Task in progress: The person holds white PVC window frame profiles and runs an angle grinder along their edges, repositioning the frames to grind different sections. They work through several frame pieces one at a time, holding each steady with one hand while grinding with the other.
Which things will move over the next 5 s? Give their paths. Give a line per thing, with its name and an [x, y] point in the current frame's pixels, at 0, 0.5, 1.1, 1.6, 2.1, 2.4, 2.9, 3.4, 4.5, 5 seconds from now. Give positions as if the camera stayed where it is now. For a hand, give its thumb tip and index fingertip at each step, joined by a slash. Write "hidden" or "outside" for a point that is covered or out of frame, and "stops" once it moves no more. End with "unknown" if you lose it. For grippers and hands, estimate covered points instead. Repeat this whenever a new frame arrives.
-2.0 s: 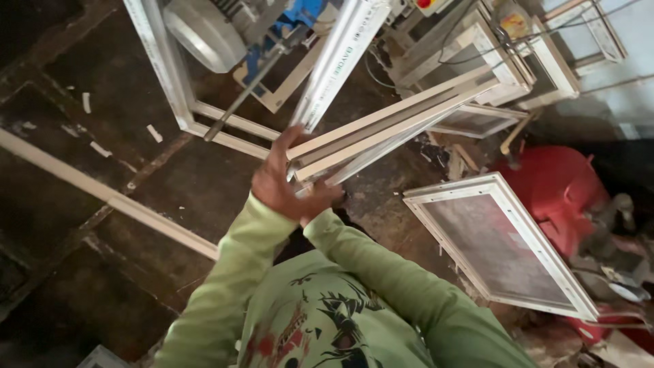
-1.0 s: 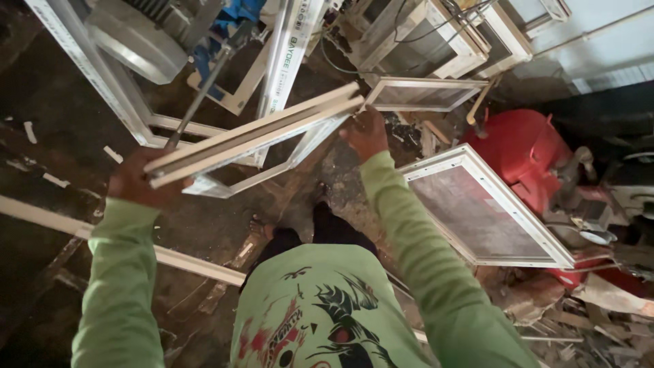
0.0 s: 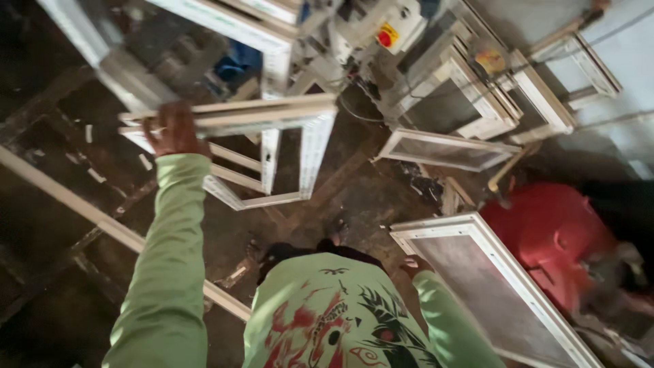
white PVC window frame: [233, 118] [255, 94] [277, 85] [277, 85] [277, 85] [277, 85] [277, 85] [268, 77] [275, 83] [275, 83]
angle grinder: hidden outside outside outside [449, 66] [456, 117] [466, 137] [462, 144] [453, 146] [466, 160]
left hand: [200, 139]/[186, 100] [282, 156]/[266, 129] [429, 59]/[402, 35] [421, 29]/[386, 11] [457, 115]/[443, 77] [452, 170]/[440, 134] [454, 193]/[440, 152] [318, 116]/[304, 69] [426, 190]/[414, 182] [392, 143]/[371, 131]
right hand: [390, 260]/[399, 247] [409, 190]/[415, 181] [426, 191]/[428, 190] [467, 122]/[460, 127] [504, 68]/[480, 67] [477, 121]/[453, 115] [474, 136]/[447, 134] [452, 144]/[446, 143] [449, 141]/[431, 151] [462, 158]/[451, 158]

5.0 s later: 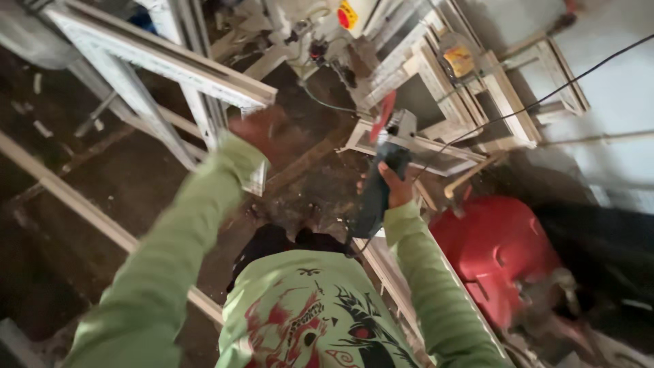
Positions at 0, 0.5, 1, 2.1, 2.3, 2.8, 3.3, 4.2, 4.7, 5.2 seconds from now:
white PVC window frame: [169, 56] [169, 56] [169, 56] [57, 213] [45, 221] [29, 220] [33, 214] stops
angle grinder: [388, 169] [374, 160] [387, 161] [313, 186] [279, 198] [243, 221] [231, 218] [234, 213] [243, 199] [239, 223]
left hand: [307, 141]/[290, 125] [367, 219]/[351, 192] [335, 189]/[339, 184] [122, 222]/[128, 194] [143, 228]/[128, 196] [105, 182]/[111, 192] [104, 179]/[107, 190] [107, 182]/[111, 193] stops
right hand: [383, 166]/[377, 165] [393, 147]/[367, 147] [378, 163]/[371, 158] [314, 196]/[318, 181] [289, 213]/[293, 182] [257, 233]/[266, 191] [247, 229]/[255, 195] [258, 228]/[263, 190] [260, 217]/[270, 178] [252, 236]/[260, 201]

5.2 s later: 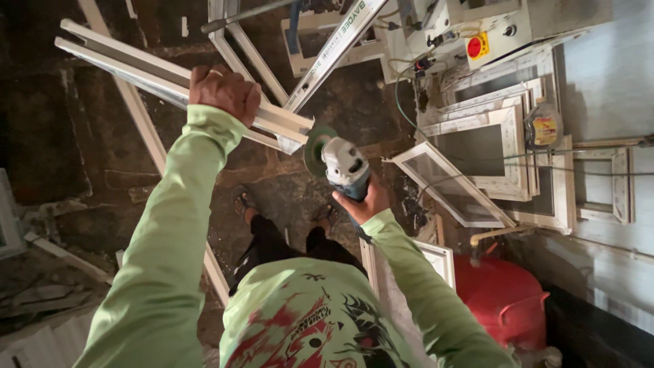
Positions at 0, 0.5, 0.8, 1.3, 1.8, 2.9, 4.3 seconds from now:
white PVC window frame: [186, 86] [185, 88] [185, 91] [188, 98] [187, 98] [185, 97] [162, 131]
angle grinder: [349, 176] [336, 187] [341, 191] [331, 196] [321, 193] [346, 186] [387, 205]
left hand: [255, 87]/[246, 99] [255, 93]/[246, 102] [253, 93]/[243, 104] [250, 99]/[241, 111] [247, 99]/[237, 111] [249, 99]/[239, 113] [201, 119]/[176, 118]
right hand: [336, 194]/[355, 168] [321, 202]/[339, 176] [324, 204]/[340, 182] [314, 204]/[326, 191] [304, 206]/[321, 185] [334, 205]/[357, 181] [378, 219]/[378, 204]

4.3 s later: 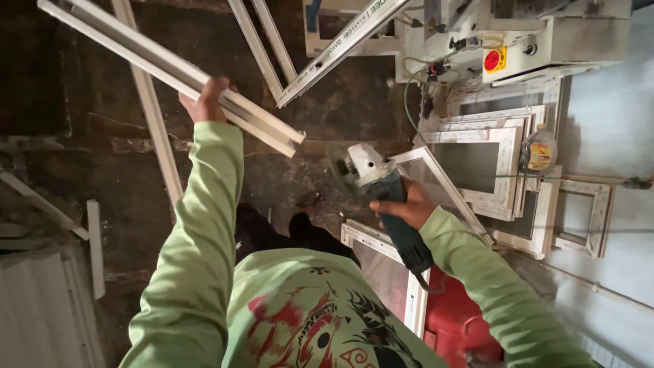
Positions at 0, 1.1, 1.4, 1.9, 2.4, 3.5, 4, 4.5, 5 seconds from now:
white PVC window frame: [174, 72] [164, 136] [164, 145] stops
angle grinder: [386, 196] [360, 262] [366, 258] [353, 248] [354, 249] [338, 249] [350, 249] [357, 250] [351, 251]
left hand: [218, 68]/[191, 62] [214, 151]/[182, 135] [209, 159]/[175, 141] [208, 161]/[172, 142] [206, 158]/[166, 140] stops
right hand: [376, 208]/[377, 194] [347, 274]/[350, 259] [354, 273]/[356, 256] [340, 259]/[346, 250] [338, 265]/[346, 251] [323, 262]/[334, 256] [337, 261]/[343, 251] [345, 260]/[349, 253] [339, 262]/[344, 256]

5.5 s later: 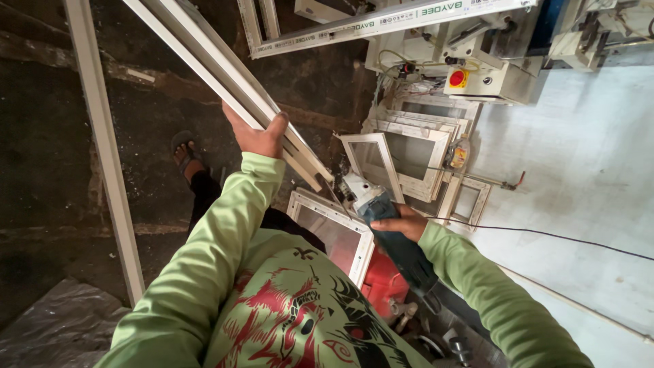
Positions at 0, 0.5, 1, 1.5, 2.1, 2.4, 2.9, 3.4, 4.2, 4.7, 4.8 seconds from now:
white PVC window frame: [229, 82] [227, 85] [232, 71] [272, 70] [266, 44] [278, 47] [273, 52] [286, 57] stops
angle grinder: [384, 217] [378, 213] [387, 213] [380, 235] [373, 215] [376, 189] [372, 178] [372, 174] [374, 171] [382, 171] [379, 167]
left hand: [283, 112]/[230, 81] [283, 113]/[228, 82] [283, 81]/[203, 49] [296, 78]/[294, 3] [287, 88]/[317, 70] [306, 94]/[306, 60] [320, 97]/[303, 73] [342, 79]/[325, 73] [341, 72]/[319, 75] [345, 75]/[326, 75] [346, 75]/[328, 75]
right hand: [376, 225]/[371, 218] [371, 220]/[368, 213] [381, 224]/[374, 210] [375, 233]/[372, 229] [367, 221]/[366, 209] [368, 198]/[367, 187] [362, 186]/[368, 169] [360, 183]/[371, 166] [360, 180]/[376, 159] [368, 183]/[390, 160] [367, 179]/[388, 156]

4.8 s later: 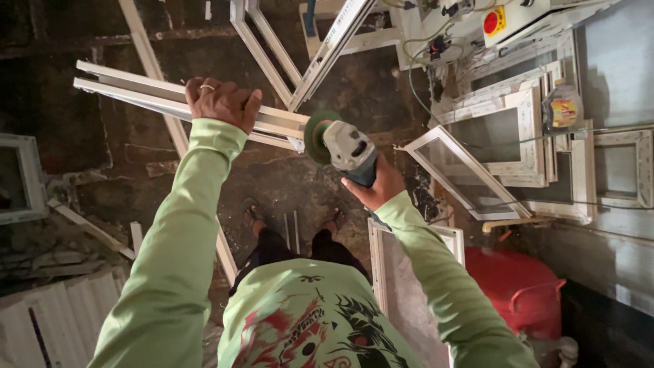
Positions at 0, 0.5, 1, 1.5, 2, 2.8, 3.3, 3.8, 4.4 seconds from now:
white PVC window frame: [191, 102] [193, 102] [192, 104] [191, 105] [192, 104] [191, 104] [187, 114] [188, 110] [202, 152]
angle grinder: [356, 164] [354, 170] [345, 172] [361, 172] [374, 142] [352, 177] [378, 146] [414, 216] [384, 259]
left hand: [258, 93]/[250, 101] [257, 94]/[249, 102] [256, 95]/[247, 103] [255, 97]/[244, 108] [255, 98]/[245, 110] [254, 99]/[244, 110] [242, 112]/[197, 79] [197, 103]/[207, 104] [192, 136]/[215, 137]
right hand: [344, 180]/[364, 148] [334, 181]/[345, 166] [329, 185]/[348, 161] [348, 190]/[369, 162] [361, 165]/[382, 132] [334, 187]/[350, 167] [370, 170]/[398, 141] [401, 229]/[414, 202] [371, 273]/[374, 259]

